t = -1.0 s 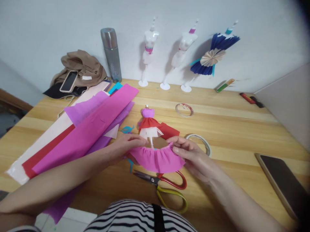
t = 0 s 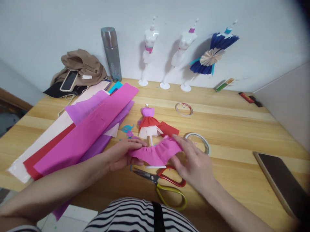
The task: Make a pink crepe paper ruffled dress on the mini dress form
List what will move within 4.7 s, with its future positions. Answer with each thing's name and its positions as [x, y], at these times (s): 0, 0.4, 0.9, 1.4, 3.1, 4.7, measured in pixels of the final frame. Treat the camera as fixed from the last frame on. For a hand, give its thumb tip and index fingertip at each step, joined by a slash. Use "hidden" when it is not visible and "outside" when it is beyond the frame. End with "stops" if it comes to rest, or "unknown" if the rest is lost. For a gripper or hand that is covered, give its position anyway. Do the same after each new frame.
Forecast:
pink crepe paper ruffle: [155, 154] [153, 155] [160, 158] [157, 153] [155, 165] [161, 158]
scissors with red and yellow handles: [160, 180] [160, 180] [160, 180] [160, 180] [160, 180] [193, 162]
left hand: [146, 146]/[146, 145] [147, 146]/[147, 147] [139, 137]/[139, 137] [150, 132]/[154, 126] [161, 161]/[146, 162] [157, 157]/[145, 157]
right hand: [173, 152]/[170, 135] [170, 153]/[160, 149] [173, 154]/[164, 151] [171, 147]/[165, 147] [181, 166]/[175, 155] [197, 164]/[178, 164]

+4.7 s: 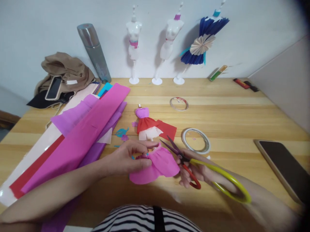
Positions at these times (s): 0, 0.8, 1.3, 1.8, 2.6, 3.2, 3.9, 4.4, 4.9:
pink crepe paper ruffle: [157, 166] [160, 174] [158, 171] [157, 172] [157, 173] [156, 173] [155, 174] [154, 175] [154, 178]
scissors with red and yellow handles: [192, 164] [178, 146] [173, 145] [171, 143] [171, 143] [172, 145] [182, 154] [173, 147] [175, 161]
left hand: [153, 164]/[140, 166] [154, 173]/[143, 174] [158, 173]/[143, 173] [156, 174]/[138, 171] [156, 176]/[137, 173] [154, 176]/[136, 173] [152, 177]/[136, 175] [152, 182]/[141, 178] [150, 182]/[137, 183]
right hand: [197, 167]/[177, 166] [177, 140]/[168, 151] [170, 142]/[168, 150] [168, 138]/[163, 144] [168, 137]/[164, 146] [172, 140]/[165, 148] [182, 149]/[173, 156] [171, 142]/[167, 151] [171, 159]/[165, 161]

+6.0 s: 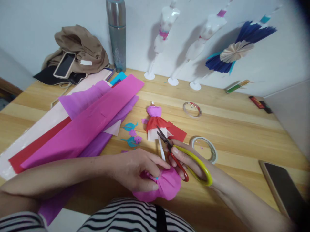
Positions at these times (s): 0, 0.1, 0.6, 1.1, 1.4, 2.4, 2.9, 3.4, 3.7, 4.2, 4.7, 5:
pink crepe paper ruffle: [162, 184] [162, 185] [160, 185] [160, 185] [160, 187] [160, 186] [161, 188] [133, 165] [149, 156] [157, 147] [180, 173] [185, 166]
scissors with red and yellow handles: [177, 153] [175, 152] [172, 153] [172, 153] [172, 154] [173, 154] [177, 156] [186, 195] [166, 213] [168, 216] [157, 190] [157, 190]
left hand: [158, 191]/[142, 181] [158, 192]/[143, 184] [159, 191]/[145, 189] [156, 195]/[142, 186] [155, 195]/[141, 186] [154, 195]/[142, 187] [154, 194]/[141, 188] [127, 155]/[142, 164] [145, 147]/[145, 154] [163, 141]/[159, 136] [175, 170]/[174, 168] [178, 157]/[174, 160]
right hand: [170, 150]/[169, 158] [168, 151]/[169, 158] [166, 150]/[169, 159] [165, 153]/[170, 162] [166, 151]/[170, 161] [167, 153]/[172, 163] [173, 151]/[167, 157] [177, 209]/[174, 188] [174, 226]/[153, 197] [178, 227]/[159, 212] [179, 195]/[164, 179] [209, 205]/[182, 175]

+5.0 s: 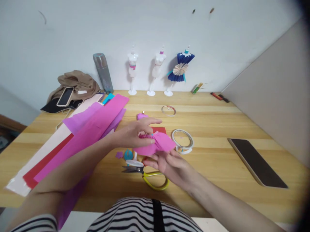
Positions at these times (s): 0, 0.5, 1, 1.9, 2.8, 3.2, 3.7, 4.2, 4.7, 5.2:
pink crepe paper ruffle: [155, 144] [161, 147] [155, 153] [146, 147] [144, 140] [144, 140] [145, 140] [144, 140] [141, 138] [140, 137]
mini dress form with purple, red and pale pink dress: [141, 122] [141, 122] [141, 122] [146, 127] [142, 126] [142, 125] [142, 125] stops
left hand: [152, 141]/[149, 143] [147, 140]/[146, 141] [136, 145]/[138, 150] [142, 131]/[140, 134] [136, 135]/[134, 133] [137, 133]/[135, 135] [137, 133]/[137, 134] [137, 128]/[137, 131] stops
right hand: [165, 157]/[154, 150] [167, 142]/[166, 138] [160, 147]/[159, 144] [148, 147]/[153, 147] [146, 139]/[150, 138] [144, 140]/[148, 140] [144, 140]/[148, 141] [143, 142]/[148, 143] [140, 137]/[142, 136] [138, 137]/[142, 137]

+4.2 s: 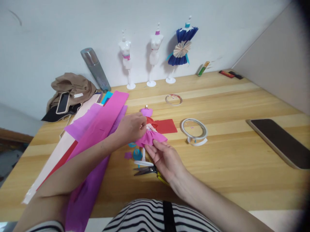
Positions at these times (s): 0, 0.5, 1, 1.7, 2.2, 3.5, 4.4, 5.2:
pink crepe paper ruffle: [151, 137] [147, 136] [147, 135] [147, 133] [146, 134] [146, 131] [147, 130] [147, 133]
left hand: [142, 125]/[142, 128] [142, 126]/[141, 128] [143, 125]/[141, 128] [144, 125]/[142, 128] [143, 125]/[143, 127] [144, 125]/[143, 127] [141, 133]/[140, 136] [137, 132]/[135, 133]
right hand: [151, 140]/[156, 140] [146, 135]/[149, 134] [145, 135]/[148, 135] [145, 134]/[148, 130] [145, 137]/[148, 133] [145, 134]/[149, 128] [151, 132]/[154, 133] [148, 137]/[152, 138]

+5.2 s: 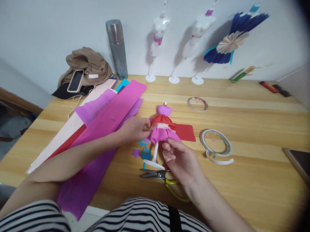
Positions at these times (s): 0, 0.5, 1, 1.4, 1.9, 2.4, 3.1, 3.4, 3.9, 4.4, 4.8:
pink crepe paper ruffle: [163, 135] [164, 135] [164, 135] [161, 132] [160, 130] [159, 131] [160, 129] [159, 128] [161, 127] [158, 127] [158, 131]
left hand: [151, 130]/[148, 131] [153, 127]/[149, 130] [153, 126]/[149, 130] [150, 125]/[148, 131] [148, 125]/[146, 130] [148, 124]/[147, 128] [151, 129]/[149, 126] [151, 127]/[149, 124] [147, 123]/[147, 123] [149, 121]/[147, 123] [148, 120]/[147, 120]
right hand: [166, 140]/[170, 141] [167, 141]/[172, 142] [164, 141]/[169, 140] [164, 136]/[169, 138] [165, 135]/[168, 136] [163, 135]/[167, 135] [162, 132]/[163, 130] [164, 132]/[166, 135] [165, 132]/[168, 138] [150, 146]/[140, 137] [149, 148]/[143, 149]

